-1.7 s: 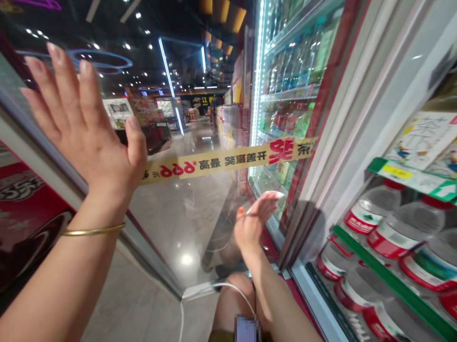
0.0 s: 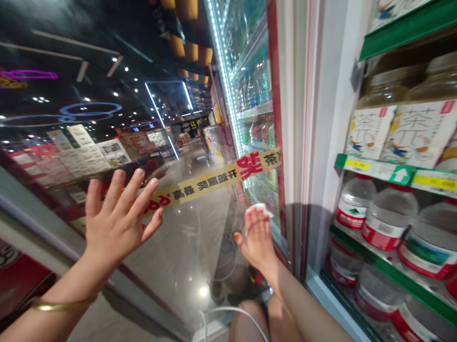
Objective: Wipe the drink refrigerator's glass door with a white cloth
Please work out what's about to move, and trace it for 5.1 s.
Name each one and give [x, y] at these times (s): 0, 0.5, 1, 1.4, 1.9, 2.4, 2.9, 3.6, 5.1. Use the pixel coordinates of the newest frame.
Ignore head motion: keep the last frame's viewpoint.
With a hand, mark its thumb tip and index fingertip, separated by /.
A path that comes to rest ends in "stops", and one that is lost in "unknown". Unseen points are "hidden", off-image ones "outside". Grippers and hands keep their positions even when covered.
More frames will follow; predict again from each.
white cloth: [259, 212] [252, 220] [258, 198] [225, 250] [263, 217] [278, 230] [265, 207] [198, 145] [151, 216]
left hand: [161, 210]/[154, 184] [163, 211]/[155, 185] [164, 212]/[155, 185] [163, 209]/[154, 183] [162, 209]/[152, 185] [163, 211]/[154, 185] [162, 210]/[154, 186] [150, 258]/[120, 249] [154, 222]/[126, 204]
right hand: [236, 233]/[244, 212] [234, 239]/[238, 218] [234, 221]/[242, 198] [213, 269]/[205, 249] [234, 241]/[251, 220] [256, 235]/[275, 219] [247, 227]/[247, 204] [181, 187]/[178, 151] [172, 214]/[132, 209]

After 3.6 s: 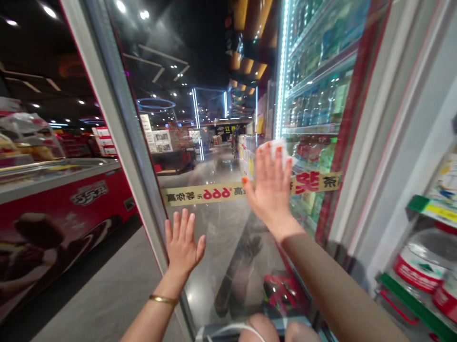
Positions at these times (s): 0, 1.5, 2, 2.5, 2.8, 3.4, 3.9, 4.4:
white cloth: [274, 152] [214, 198] [215, 209] [241, 214] [181, 149] [221, 217] [207, 178] [232, 172]
left hand: [202, 232]/[192, 216] [210, 204]/[200, 184] [234, 215]/[229, 191] [256, 221]/[253, 191] [217, 167]/[198, 139] [241, 230]/[244, 211] [244, 194]/[231, 168] [257, 196]/[256, 173]
right hand: [245, 182]/[258, 153] [229, 202]/[208, 189] [293, 182]/[296, 159] [292, 181]/[299, 158] [291, 182]/[298, 158] [292, 182]/[296, 157] [292, 180]/[292, 155] [295, 179]/[296, 153]

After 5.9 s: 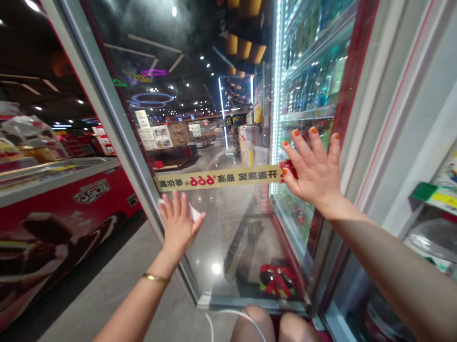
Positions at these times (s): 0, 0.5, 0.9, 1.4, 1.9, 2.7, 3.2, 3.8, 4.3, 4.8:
white cloth: [183, 210] [188, 198] [230, 207] [243, 200] [238, 125] [284, 61] [231, 46] [183, 161] [180, 172] [203, 163]
left hand: [205, 212]/[186, 191] [212, 201]/[190, 179] [246, 227]/[256, 204] [259, 218]/[265, 193] [266, 149]/[264, 111] [340, 93]/[321, 14] [282, 65]/outside [208, 168]/[172, 138] [199, 175]/[159, 152] [214, 169]/[193, 138]
right hand: [284, 169]/[284, 142] [281, 170]/[283, 142] [282, 170]/[284, 142] [281, 169]/[283, 141] [282, 201]/[276, 186] [275, 218]/[267, 212] [280, 220]/[270, 213] [279, 175]/[282, 147] [279, 173]/[290, 141] [284, 174]/[289, 143]

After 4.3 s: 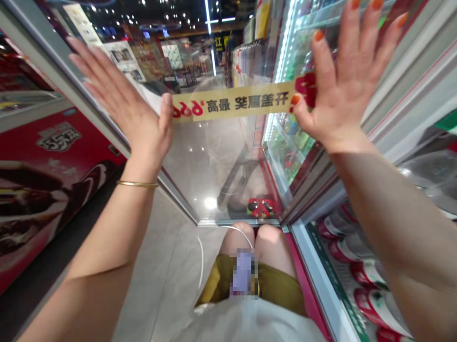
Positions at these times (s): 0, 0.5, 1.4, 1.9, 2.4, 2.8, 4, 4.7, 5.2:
white cloth: [146, 98] [178, 78] [141, 107] [134, 84] [148, 82] [203, 122] hidden [211, 89] [199, 31]
left hand: [176, 102]/[98, 56] [196, 91]/[149, 20] [179, 120]/[122, 82] [172, 90]/[112, 42] [181, 90]/[122, 40] [230, 138]/[227, 107] [150, 129]/[93, 70] [152, 115]/[101, 51] [163, 108]/[84, 31]
right hand: [285, 100]/[312, 41] [293, 99]/[312, 41] [282, 109]/[302, 49] [285, 102]/[307, 42] [286, 102]/[304, 43] [284, 103]/[298, 52] unknown

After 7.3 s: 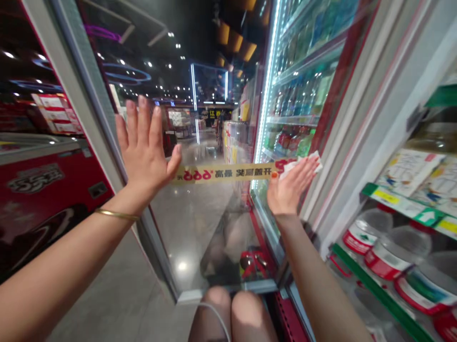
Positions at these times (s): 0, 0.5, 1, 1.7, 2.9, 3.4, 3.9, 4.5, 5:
white cloth: [300, 167] [277, 152] [249, 178] [264, 201] [231, 201] [225, 221] [231, 237] [269, 244] [285, 231]
right hand: [259, 180]/[292, 161] [246, 165]/[284, 140] [221, 202]/[245, 174] [238, 212]/[259, 191] [219, 219]/[241, 194] [219, 236]/[235, 212] [221, 249]/[233, 228] [245, 243]/[269, 239] [246, 233]/[264, 221]

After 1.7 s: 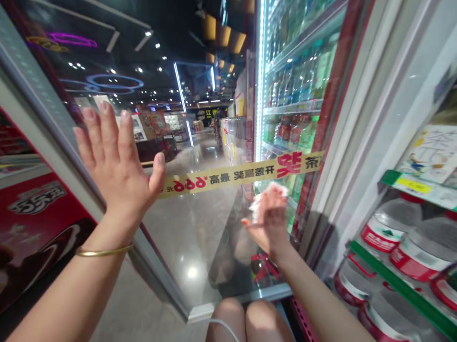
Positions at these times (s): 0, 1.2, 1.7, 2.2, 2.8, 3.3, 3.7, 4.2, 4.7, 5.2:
white cloth: [268, 201] [232, 204] [227, 226] [237, 241] [278, 245] [296, 229] [305, 205] [313, 164] [304, 131] [298, 103]
left hand: [164, 159]/[126, 112] [172, 185]/[142, 148] [171, 185]/[141, 150] [178, 210]/[168, 181] [188, 214]/[183, 193] [188, 213]/[183, 194] [188, 209]/[186, 193] [189, 209]/[184, 191] [186, 207]/[171, 190] [186, 208]/[171, 190]
right hand: [241, 215]/[261, 190] [220, 226]/[242, 196] [223, 243]/[238, 216] [227, 255]/[238, 232] [252, 246]/[278, 240] [253, 235]/[271, 220] [265, 217]/[294, 204] [267, 184]/[302, 163] [255, 163]/[294, 129] [249, 148]/[286, 101]

